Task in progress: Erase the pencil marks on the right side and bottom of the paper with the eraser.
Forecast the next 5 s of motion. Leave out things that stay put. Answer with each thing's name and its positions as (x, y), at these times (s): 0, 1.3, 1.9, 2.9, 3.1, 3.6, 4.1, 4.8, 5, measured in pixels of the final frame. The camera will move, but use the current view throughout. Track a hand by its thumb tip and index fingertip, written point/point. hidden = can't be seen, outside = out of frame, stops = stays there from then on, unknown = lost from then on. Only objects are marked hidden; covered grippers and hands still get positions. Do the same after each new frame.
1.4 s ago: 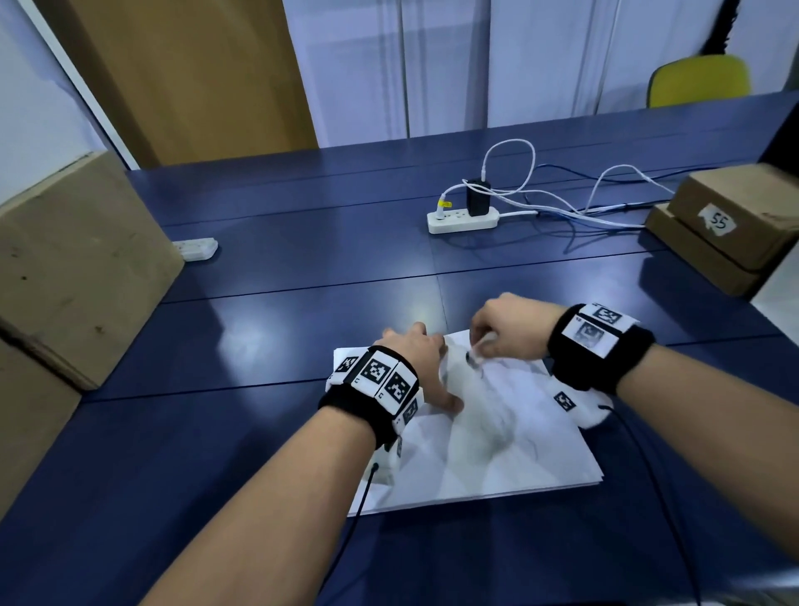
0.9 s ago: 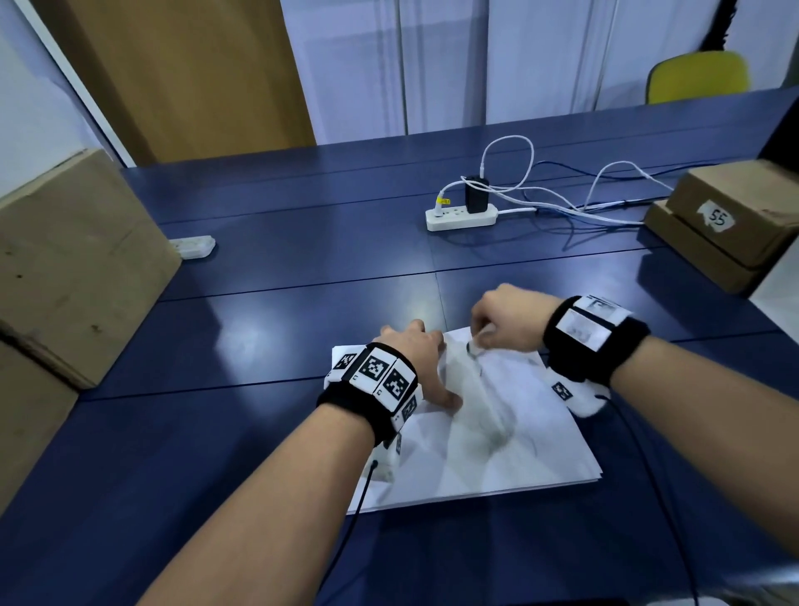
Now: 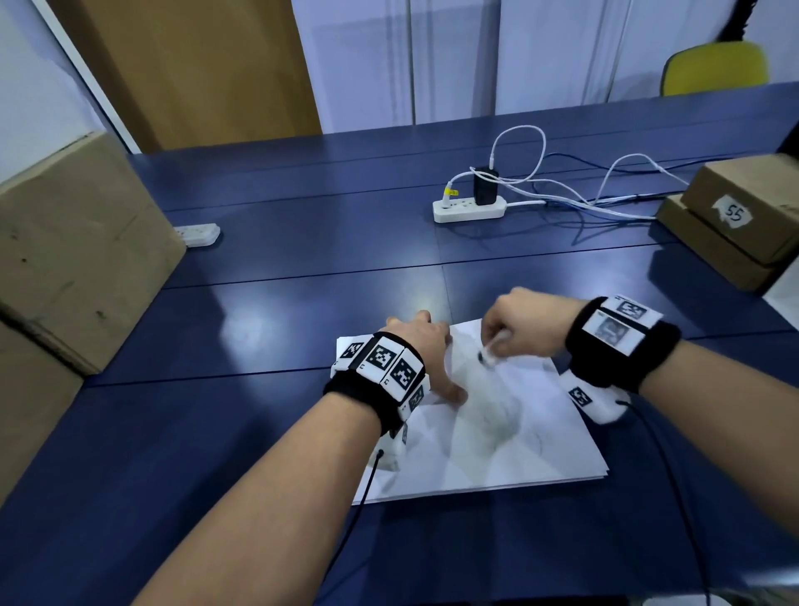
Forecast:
small white eraser with a dark tip: (491, 351) (495, 379) (488, 342) (485, 327) (494, 383) (499, 377) (499, 373) (491, 333) (497, 371)
right hand: (490, 354)/(491, 351) (499, 384)/(494, 383) (485, 347)/(488, 343) (482, 330)/(485, 327) (498, 389)/(491, 388) (501, 381)/(494, 380) (499, 375)/(496, 371) (491, 342)/(492, 337) (499, 370)/(491, 366)

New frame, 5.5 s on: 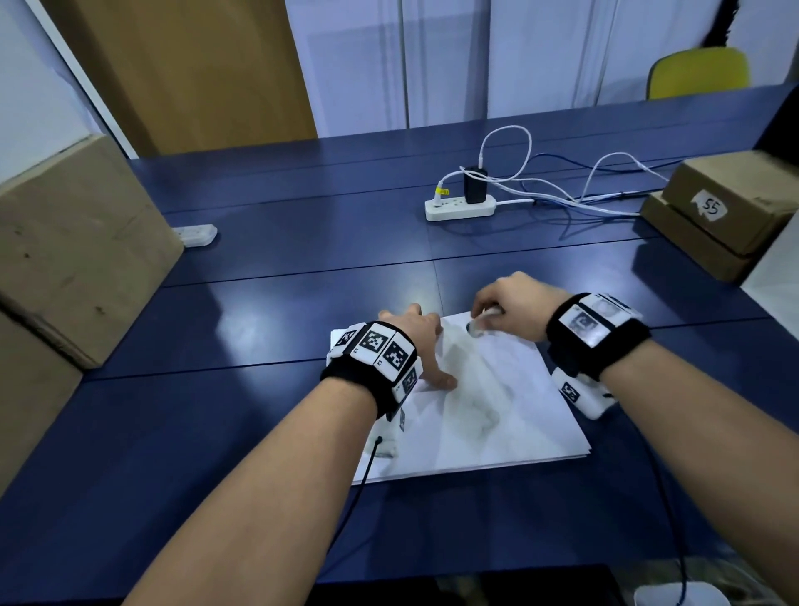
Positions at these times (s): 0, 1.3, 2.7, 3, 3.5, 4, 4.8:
small white eraser with a dark tip: (478, 325) (484, 325) (490, 324) (488, 332) (493, 325) (497, 333) (498, 323)
right hand: (474, 330)/(475, 323) (487, 327)/(481, 327) (489, 322)/(486, 322) (491, 331)/(485, 329) (495, 319)/(490, 320) (500, 331)/(494, 334) (504, 319)/(498, 327)

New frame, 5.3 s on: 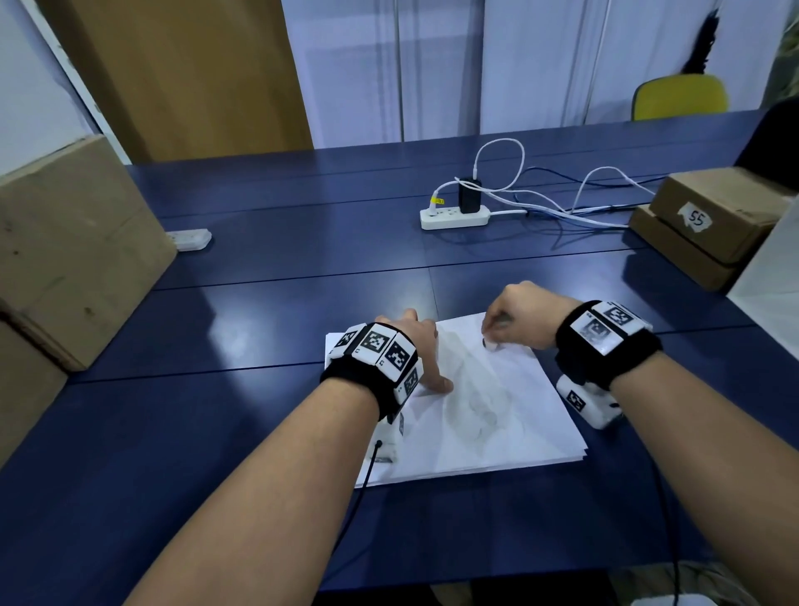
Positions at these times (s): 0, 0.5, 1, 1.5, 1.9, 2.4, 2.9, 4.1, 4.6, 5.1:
small white eraser with a dark tip: (491, 341) (496, 350) (499, 373) (498, 364) (496, 359) (504, 356) (504, 356) (462, 399) (463, 401) (477, 443)
left hand: (451, 390)/(428, 339) (451, 390)/(428, 338) (450, 389)/(428, 336) (450, 389)/(427, 335) (449, 390)/(427, 337) (450, 390)/(427, 337) (451, 388)/(420, 342) (430, 465)/(424, 384) stops
right hand: (493, 340)/(486, 343) (501, 347)/(494, 352) (504, 370)/(494, 374) (501, 364)/(493, 364) (495, 370)/(485, 371) (498, 366)/(496, 365) (499, 358)/(497, 356) (465, 384)/(450, 379) (467, 397)/(455, 392) (480, 432)/(465, 431)

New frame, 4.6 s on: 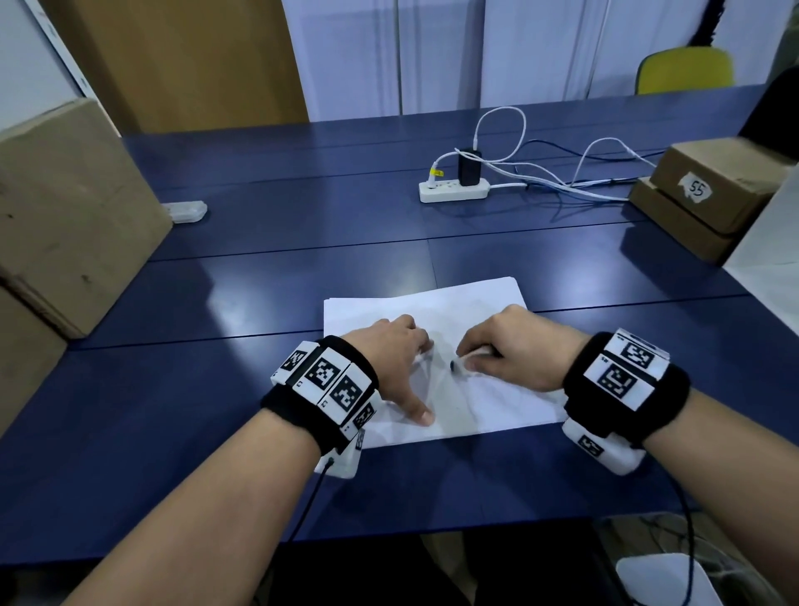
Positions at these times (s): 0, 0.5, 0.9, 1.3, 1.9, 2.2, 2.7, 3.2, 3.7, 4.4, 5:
small white eraser with a dark tip: (462, 365) (475, 403) (471, 402) (465, 395) (469, 388) (485, 415) (478, 410) (476, 371) (476, 356) (494, 409) (490, 365)
right hand: (466, 360)/(453, 357) (478, 392)/(463, 393) (475, 393)/(460, 395) (467, 386)/(457, 386) (470, 375)/(461, 376) (484, 403)/(470, 406) (476, 395)/(462, 399) (478, 360)/(465, 360) (476, 343)/(460, 341) (496, 401)/(478, 406) (491, 358)/(483, 356)

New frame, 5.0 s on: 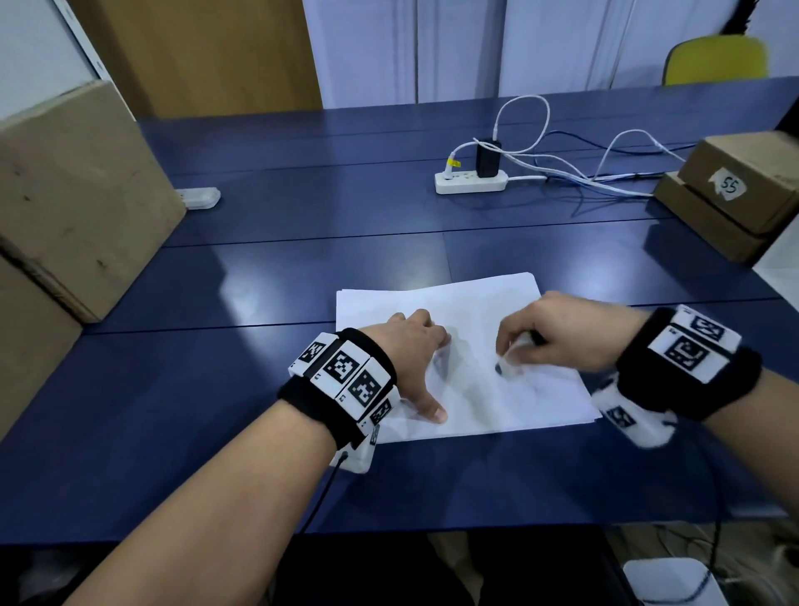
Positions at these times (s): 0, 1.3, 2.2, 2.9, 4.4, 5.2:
small white eraser with a dark tip: (507, 364) (504, 398) (517, 396) (505, 340) (511, 377) (505, 333)
left hand: (438, 421)/(440, 343) (466, 415)/(444, 351) (473, 415)/(452, 348) (473, 417)/(452, 347) (474, 418)/(458, 345) (483, 418)/(460, 343)
right hand: (508, 356)/(499, 354) (504, 389)/(496, 390) (515, 387)/(508, 387) (505, 337)/(503, 335) (515, 372)/(510, 373) (506, 331)/(507, 332)

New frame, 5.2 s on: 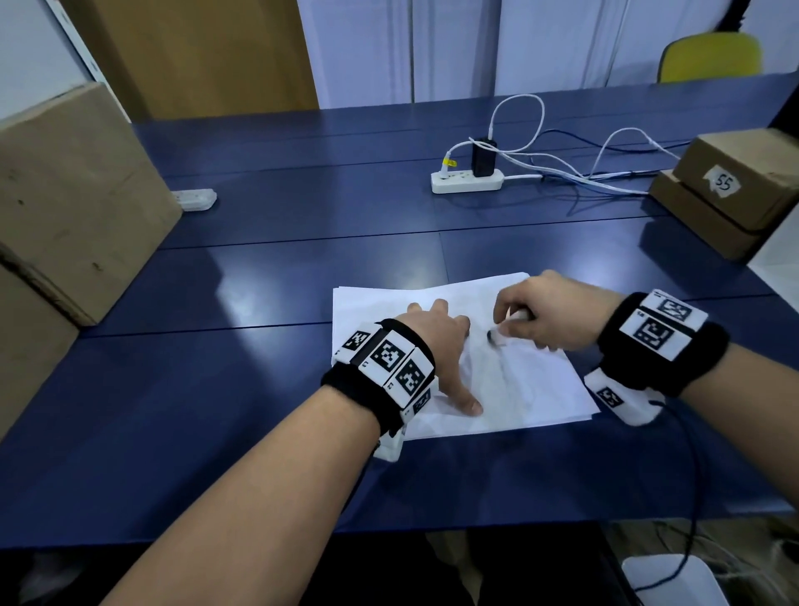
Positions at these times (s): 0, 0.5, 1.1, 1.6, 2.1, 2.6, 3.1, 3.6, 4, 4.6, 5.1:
small white eraser with a dark tip: (501, 332) (501, 347) (515, 404) (497, 393) (495, 363) (500, 334) (505, 336) (506, 341) (510, 337) (521, 394) (520, 400)
right hand: (501, 330)/(502, 331) (506, 344)/(502, 346) (515, 398)/(508, 398) (498, 384)/(493, 384) (496, 358)/(493, 356) (500, 333)/(500, 332) (505, 331)/(503, 329) (506, 340)/(505, 339) (508, 334)/(507, 332) (522, 385)/(516, 384) (521, 399)/(512, 398)

